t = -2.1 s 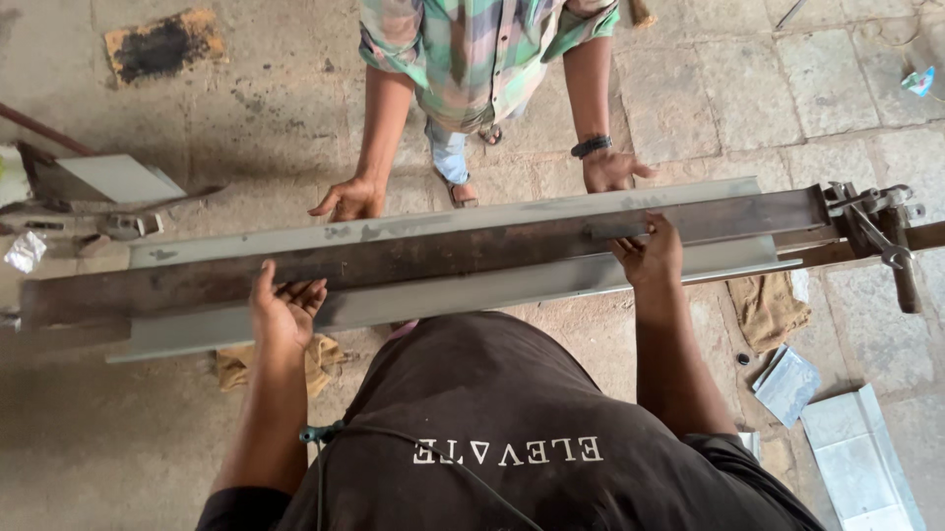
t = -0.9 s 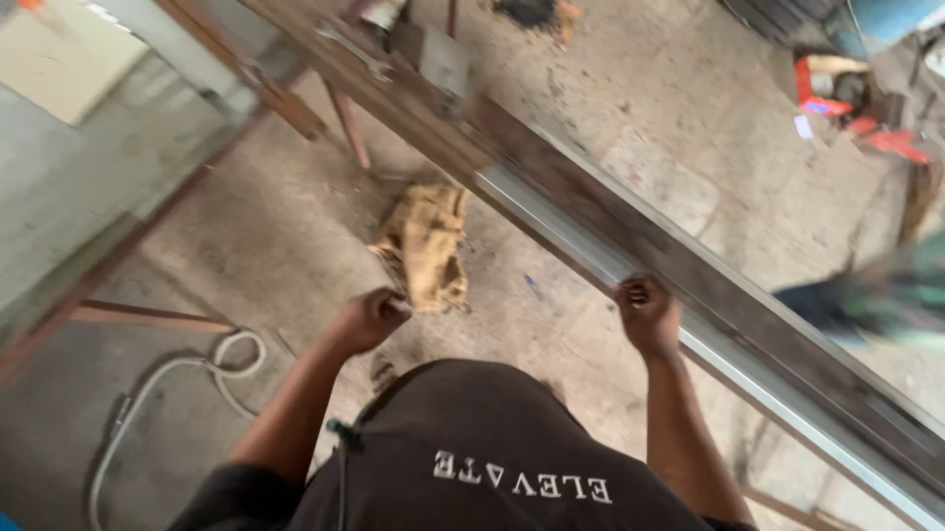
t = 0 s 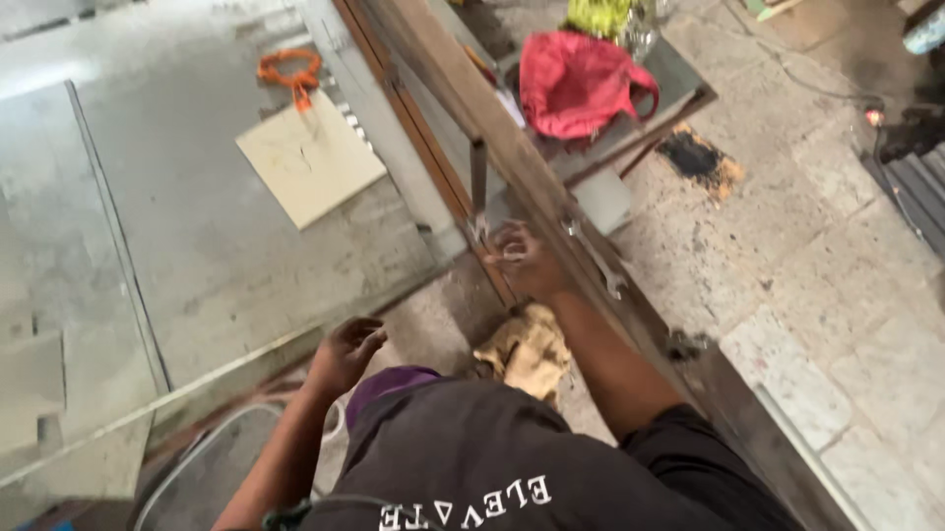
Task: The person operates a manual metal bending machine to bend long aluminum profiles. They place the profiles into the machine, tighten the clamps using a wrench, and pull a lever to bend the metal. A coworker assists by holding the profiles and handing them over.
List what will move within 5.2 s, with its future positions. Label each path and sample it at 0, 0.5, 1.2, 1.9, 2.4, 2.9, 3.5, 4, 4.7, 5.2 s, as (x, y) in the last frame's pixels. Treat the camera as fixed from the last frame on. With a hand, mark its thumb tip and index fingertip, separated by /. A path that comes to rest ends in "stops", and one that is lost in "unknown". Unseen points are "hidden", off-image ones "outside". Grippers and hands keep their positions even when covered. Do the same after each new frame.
long rusty bending bar with two lever handles: (391, 81) (400, 8) (464, 10) (507, 38) (520, 43) (532, 55) (610, 185) (688, 371) (940, 495) outside
left hand: (380, 328)/(376, 319) (408, 66)/(396, 57) (456, 1)/(448, 10) (493, 14)/(482, 19) (511, 22)/(502, 31) (532, 57)/(505, 73) (616, 204)/(592, 218) (566, 256)/(561, 252) (655, 333)/(704, 283) (686, 457)/(739, 435)
right hand: (487, 256)/(505, 221) (529, 162)/(526, 178) (605, 150)/(620, 157) (686, 209)/(679, 221) (676, 234)/(675, 245) (718, 290)/(696, 303) outside/(815, 516) outside outside (899, 491)/(849, 488)

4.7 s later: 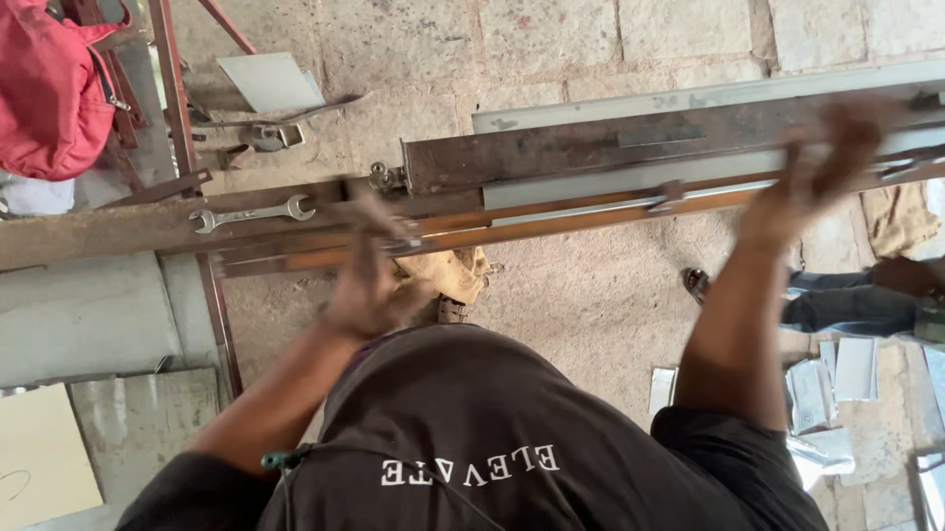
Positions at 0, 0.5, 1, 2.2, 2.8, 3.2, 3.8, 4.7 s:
long rusty bending bar with two lever handles: (667, 201) (808, 189) (808, 185) (883, 115) (843, 134) (847, 139) (851, 128) (838, 139)
steel clamp nut: (384, 177) (384, 177) (365, 183) (380, 170) (395, 180) (399, 181) (396, 174) (391, 169)
left hand: (431, 280)/(399, 210) (567, 291)/(573, 228) (380, 195)/(355, 178) (369, 135)/(364, 123) (387, 161)/(392, 131) (388, 158)/(391, 127) (390, 167)/(398, 130) (378, 131)/(379, 95)
right hand: (811, 151)/(862, 116) (669, 167)/(650, 195) (677, 131)/(660, 163) (688, 125)/(677, 155) (698, 132)/(688, 162) (701, 135)/(689, 167) (700, 140)/(695, 169) (691, 143)/(688, 168)

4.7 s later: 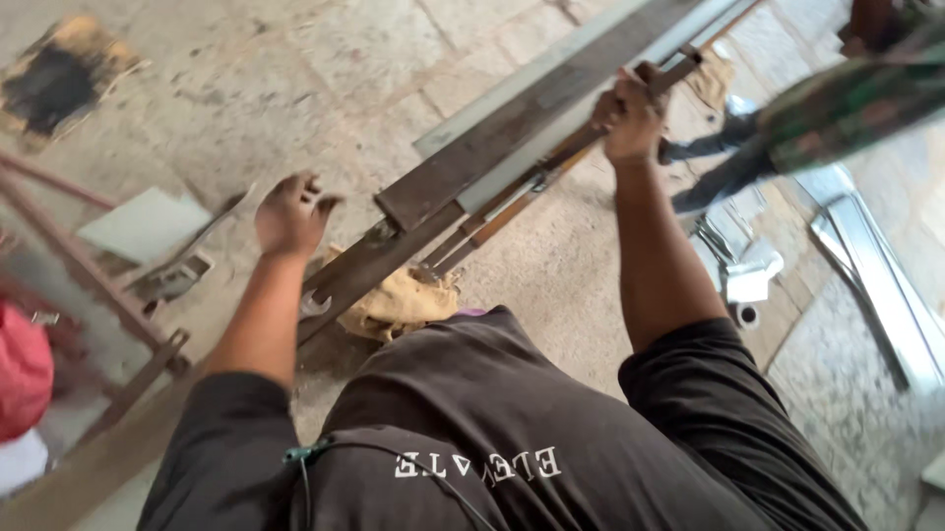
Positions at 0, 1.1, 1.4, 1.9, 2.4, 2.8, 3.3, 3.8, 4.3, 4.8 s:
long rusty bending bar with two lever handles: (731, 18) (712, 63) (685, 36) outside outside (665, 5) (648, 17) (684, 33) (705, 49) (707, 51)
steel clamp nut: (380, 235) (380, 235) (380, 235) (380, 235) (391, 243) (401, 208) (401, 208) (406, 260) stops
left hand: (351, 213)/(334, 182) (357, 208)/(334, 185) (363, 217)/(342, 189) (365, 216)/(347, 192) (377, 231)/(359, 206) (340, 240)/(330, 236) (356, 300)/(340, 298) (402, 273)/(386, 261) (424, 260)/(401, 252) (422, 256)/(408, 246)
right hand: (624, 75)/(633, 95) (614, 87)/(619, 109) (609, 70)/(604, 79) (613, 67)/(631, 85) (622, 76)/(635, 92) (554, 175)/(592, 134) (519, 171)/(560, 137) (518, 180)/(558, 146) (525, 171)/(578, 142) (528, 171)/(580, 138)

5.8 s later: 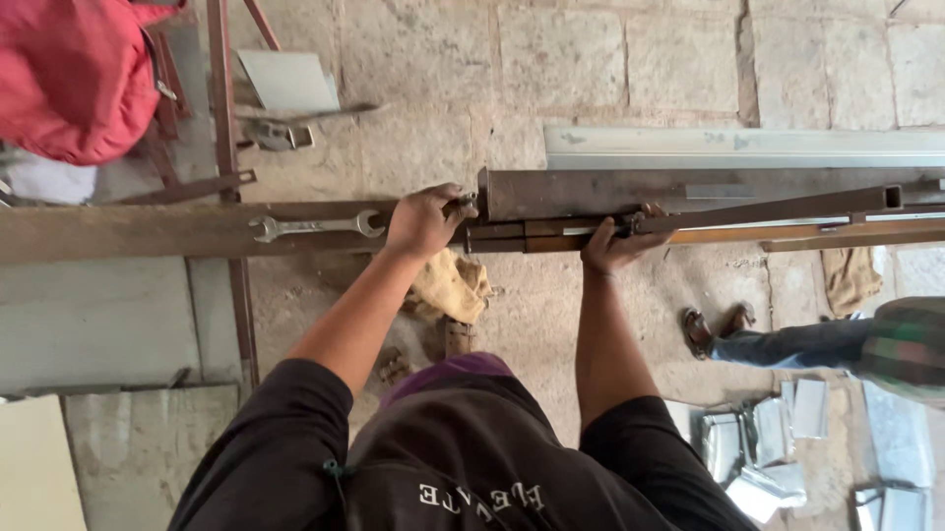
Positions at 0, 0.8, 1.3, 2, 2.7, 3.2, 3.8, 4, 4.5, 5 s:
silver open-ended wrench: (316, 226) (306, 198) (425, 233) (392, 204) (456, 261) (438, 243) (451, 168) (475, 177) (490, 171) (525, 206)
long rusty bending bar with two lever handles: (856, 230) (827, 232) (862, 237) (863, 232) (875, 244) (897, 252) (888, 234) (891, 238) (883, 254) (885, 254)
steel clamp nut: (464, 204) (457, 199) (456, 207) (446, 202) (457, 211) (450, 201) (446, 214) (453, 213) (456, 211) (461, 221)
left hand: (474, 210)/(469, 196) (339, 189)/(340, 187) (441, 222)/(432, 233) (421, 214)/(410, 203) (447, 280)/(452, 289) (435, 253)/(426, 256) (439, 128)/(444, 134) (487, 138)/(483, 141) (515, 142)/(519, 115) (593, 176)/(570, 181)
right hand: (616, 218)/(680, 222) (611, 219)/(675, 222) (608, 224)/(674, 225) (606, 225)/(672, 227) (610, 227)/(669, 231) (615, 226)/(674, 223) (618, 231)/(672, 229) (620, 232)/(676, 233) (612, 237)/(663, 232) (615, 239)/(662, 236)

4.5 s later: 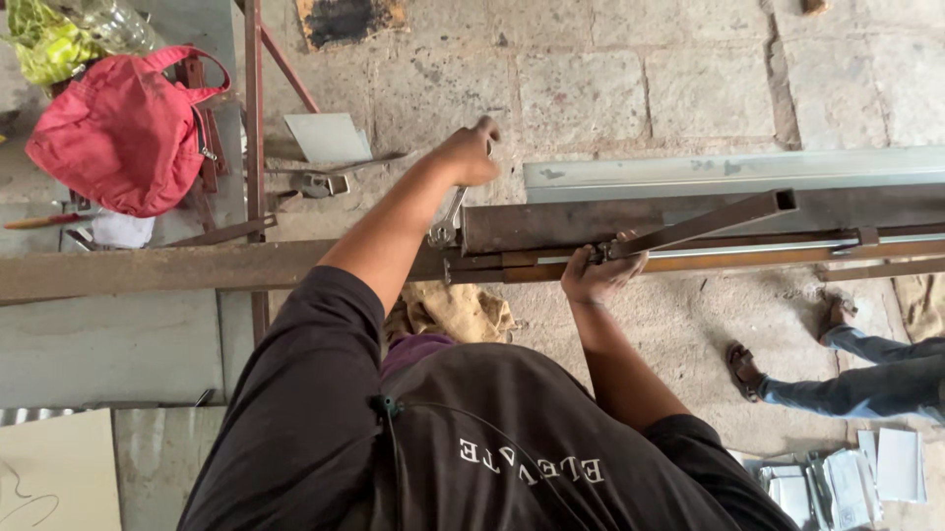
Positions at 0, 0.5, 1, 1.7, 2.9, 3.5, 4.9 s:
silver open-ended wrench: (458, 195) (489, 224) (474, 283) (465, 275) (308, 239) (324, 256) (389, 214)
long rusty bending bar with two lever handles: (864, 243) (866, 243) (863, 245) (879, 232) (851, 231) (872, 221) (844, 234)
steel clamp nut: (442, 236) (442, 244) (445, 240) (447, 233) (491, 190) stops
left hand: (486, 168)/(491, 144) (556, 191)/(539, 198) (519, 340)/(503, 327) (509, 338)/(498, 336) (421, 251)/(403, 216) (418, 246)/(398, 219) (692, 189)/(700, 169)
right hand: (589, 249)/(634, 240) (588, 251)/(632, 243) (590, 248)/(639, 237) (603, 243)/(655, 232) (605, 239)/(665, 239) (597, 240)/(640, 224) (627, 139)/(679, 119)

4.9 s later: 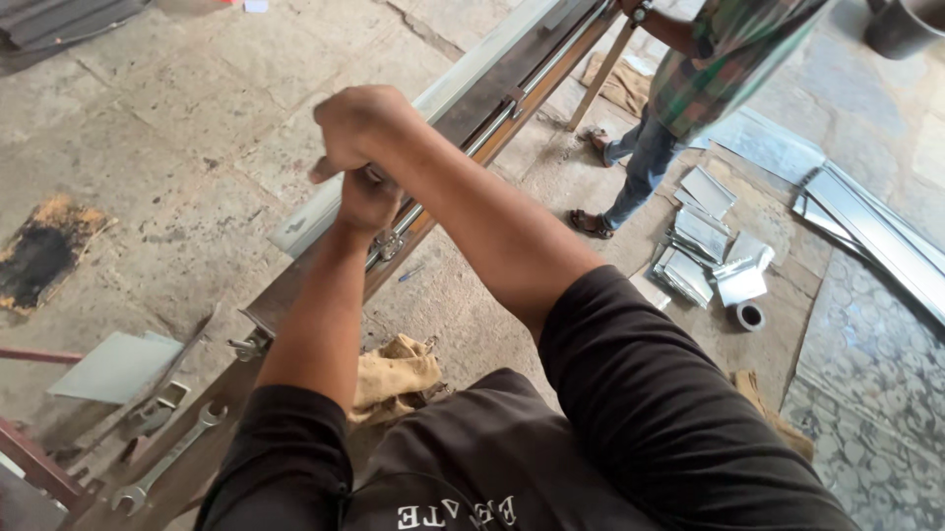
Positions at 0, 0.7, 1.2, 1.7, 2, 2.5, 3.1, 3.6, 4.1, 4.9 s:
long rusty bending bar with two lever handles: (514, 109) (499, 72) (512, 90) (508, 84) (520, 84) (502, 83) (528, 78) (508, 85) (412, 156) (330, 258)
left hand: (408, 165)/(399, 147) (446, 133)/(441, 117) (428, 144)/(423, 142) (430, 135)/(426, 125) (481, 179)/(470, 171) (518, 277)/(509, 280) (494, 322)/(491, 312) (506, 304)/(499, 300) (440, 428)/(432, 431) (411, 420)/(391, 418)
right hand: (315, 186)/(341, 134) (367, 155)/(410, 122) (365, 163)/(399, 133) (361, 168)/(402, 135) (456, 214)/(439, 164) (499, 325)/(485, 240) (480, 335)/(491, 294) (499, 336)/(495, 301) (446, 474)/(448, 450) (523, 291)/(519, 268)

